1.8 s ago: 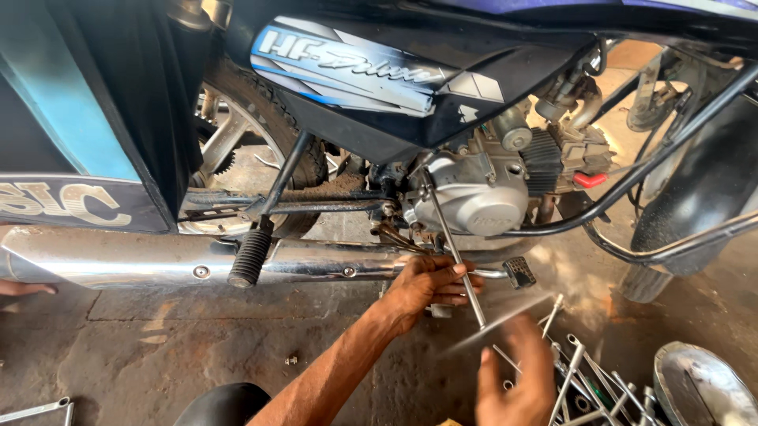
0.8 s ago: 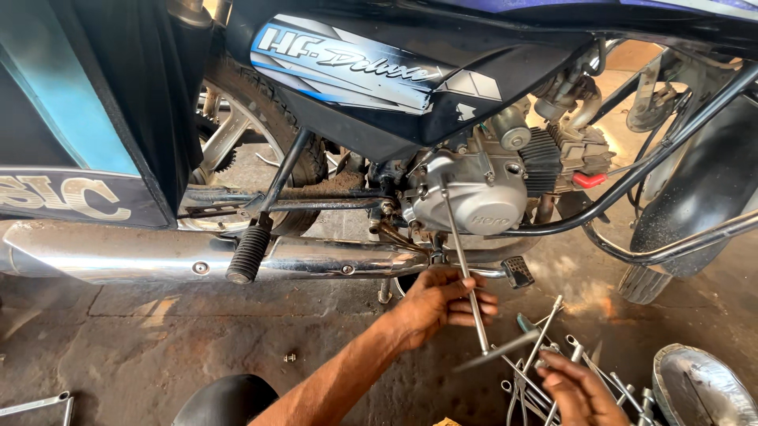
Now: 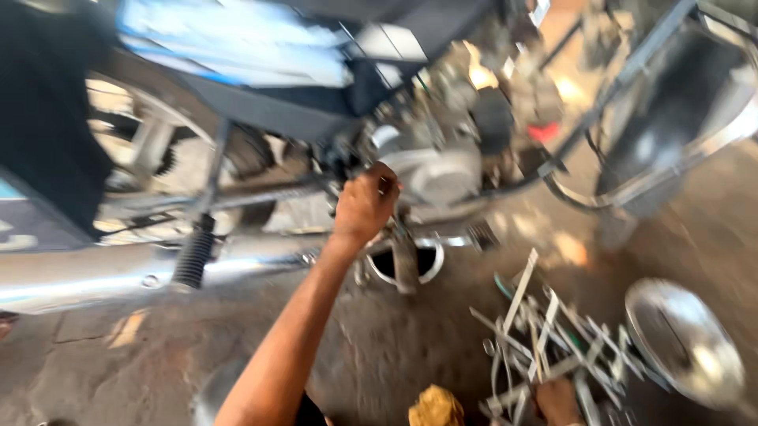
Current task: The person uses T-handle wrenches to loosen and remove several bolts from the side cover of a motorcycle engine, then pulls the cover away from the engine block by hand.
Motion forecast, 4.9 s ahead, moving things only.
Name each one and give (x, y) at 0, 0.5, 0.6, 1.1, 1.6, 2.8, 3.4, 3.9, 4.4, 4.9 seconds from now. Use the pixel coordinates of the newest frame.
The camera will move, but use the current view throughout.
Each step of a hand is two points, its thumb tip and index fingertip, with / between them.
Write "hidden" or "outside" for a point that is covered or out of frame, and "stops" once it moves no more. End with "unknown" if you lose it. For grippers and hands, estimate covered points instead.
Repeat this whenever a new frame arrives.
first bunch of long steel bolts: hidden hidden hidden (460, 169) hidden (523, 243) hidden hidden hidden hidden
left hand: (399, 184)/(396, 180) (371, 155)/(366, 161) (368, 154)/(364, 160) (373, 163)/(356, 162) (362, 199)/(359, 198) (488, 272)/(487, 264) (478, 292)/(478, 268) (405, 211)/(398, 212) (368, 213)/(367, 212) (346, 192)/(335, 185)
right hand: (515, 356)/(512, 362) (461, 183)/(467, 175) (436, 152)/(450, 147) (467, 186)/(469, 183) (468, 140)/(474, 146) (499, 263)/(490, 267) (667, 279)/(659, 284) (530, 251)/(528, 257) (506, 210)/(502, 215) (484, 208)/(483, 211)

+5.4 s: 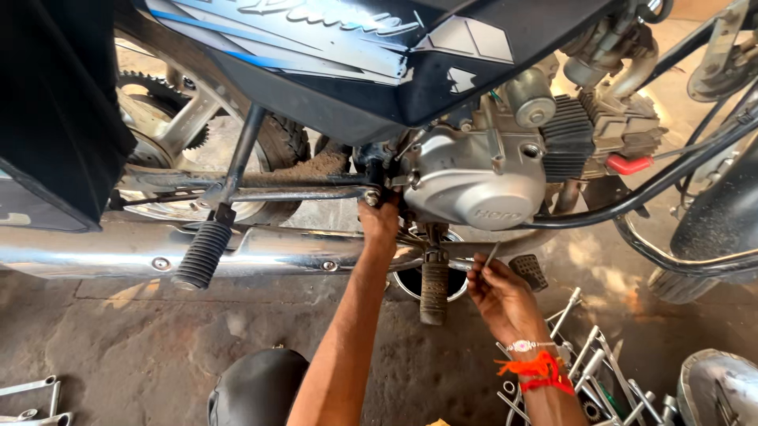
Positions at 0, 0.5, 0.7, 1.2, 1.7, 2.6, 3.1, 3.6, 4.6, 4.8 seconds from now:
second bunch of long steel bolts: (489, 259) (496, 276) (486, 262) hidden hidden hidden hidden hidden hidden hidden
left hand: (394, 205)/(384, 194) (388, 198)/(376, 193) (377, 201)/(379, 193) (388, 206)/(380, 196) (376, 205)/(376, 202) (365, 220)/(372, 226) (381, 219)/(387, 224) (391, 227)/(397, 220) stops
right hand: (485, 269)/(478, 258) (502, 254)/(492, 262) (502, 239)/(492, 244) (492, 225)/(484, 234) (485, 222)/(487, 234) (495, 218)/(495, 231) (490, 216)/(495, 229) (496, 216)/(496, 229) stops

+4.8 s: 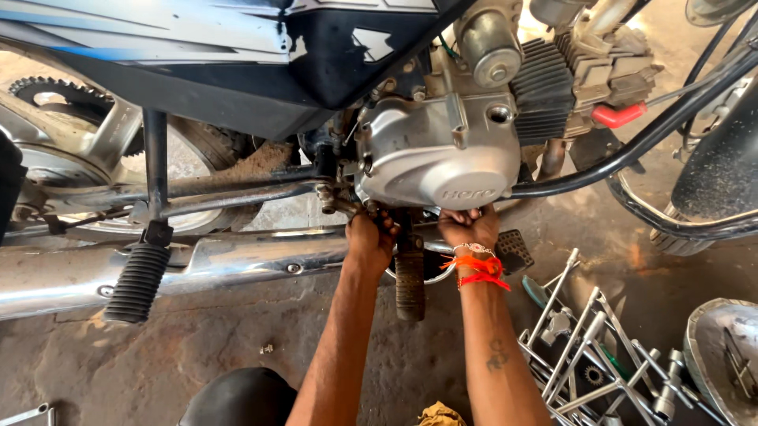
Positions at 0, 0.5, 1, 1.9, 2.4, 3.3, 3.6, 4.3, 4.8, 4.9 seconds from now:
second bunch of long steel bolts: hidden hidden hidden hidden (450, 277) (456, 276) (488, 285) (525, 314) (521, 307) (518, 307)
left hand: (366, 206)/(375, 206) (368, 203)/(381, 204) (358, 194)/(365, 197) (372, 207)/(380, 207) (365, 225)/(369, 220) (364, 231)/(365, 224) (343, 198)/(365, 194) (344, 201)/(377, 199) (345, 205)/(364, 203) (346, 204)/(363, 202)
right hand: (483, 190)/(485, 203) (481, 210)/(477, 217) (444, 220)/(444, 211) (434, 213)/(435, 218) (459, 259)/(449, 254) (461, 255)/(457, 255) (491, 266)/(485, 270) (515, 295)/(507, 301) (512, 289)/(506, 295) (511, 290)/(505, 295)

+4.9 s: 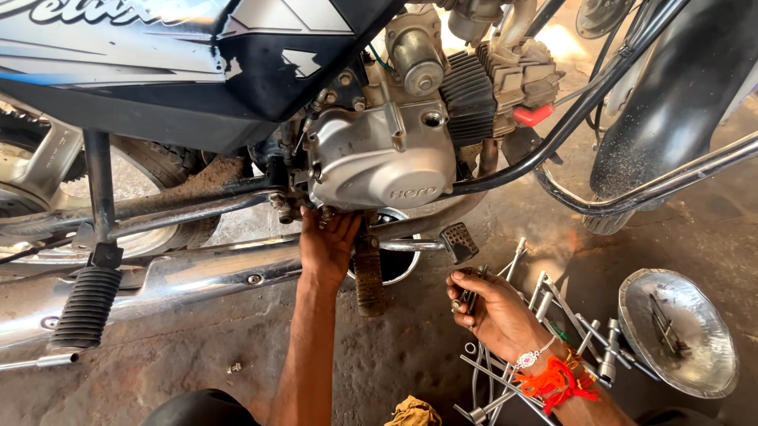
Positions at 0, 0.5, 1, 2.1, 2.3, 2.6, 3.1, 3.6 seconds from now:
second bunch of long steel bolts: (469, 292) (468, 293) (467, 296) (462, 307) stops
left hand: (302, 210)/(321, 208) (300, 210)/(322, 209) (332, 223)/(331, 201) (340, 218)/(332, 203) stops
right hand: (461, 277)/(457, 283) (459, 276)/(455, 283) (459, 280)/(452, 285) (453, 289)/(449, 294) (455, 289)/(449, 295) (453, 289)/(448, 294) stops

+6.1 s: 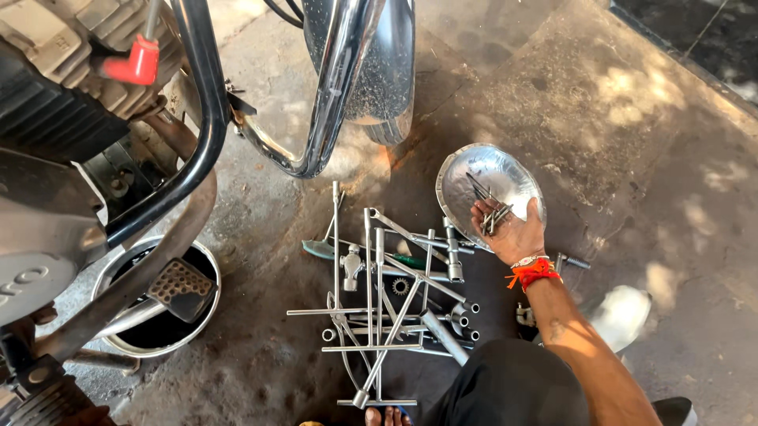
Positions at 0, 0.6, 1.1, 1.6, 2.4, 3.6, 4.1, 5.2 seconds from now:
silver engine side cover: (38, 243) (38, 243) (38, 243) (38, 243) (38, 243) (38, 243) (66, 232) (59, 245)
second bunch of long steel bolts: (494, 219) (510, 234) hidden hidden hidden hidden hidden hidden
right hand: (538, 198)/(489, 200) (521, 212)/(506, 219) (496, 196)/(485, 204) (344, 196)/(342, 199) (102, 422)/(124, 400) (117, 352)/(128, 339) (37, 210)/(107, 192) outside/(8, 198)

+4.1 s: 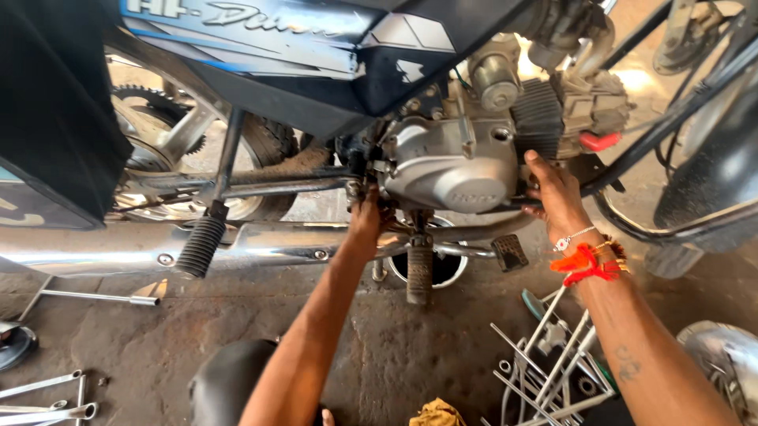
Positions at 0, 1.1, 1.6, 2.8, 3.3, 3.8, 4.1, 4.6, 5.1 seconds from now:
left hand: (375, 186)/(381, 194) (374, 187)/(397, 192) (375, 184)/(397, 191) (376, 174)/(381, 181) (390, 157)/(382, 168) (398, 160)/(392, 150) (396, 162)/(391, 130) (374, 184)/(377, 185) (383, 178)/(406, 182)
right hand: (531, 156)/(529, 165) (507, 133)/(501, 142) (506, 136)/(505, 141) (513, 132)/(514, 142) (512, 136)/(504, 141) (510, 138)/(502, 141) (511, 137)/(504, 142) (508, 130)/(519, 141) (514, 128)/(511, 141)

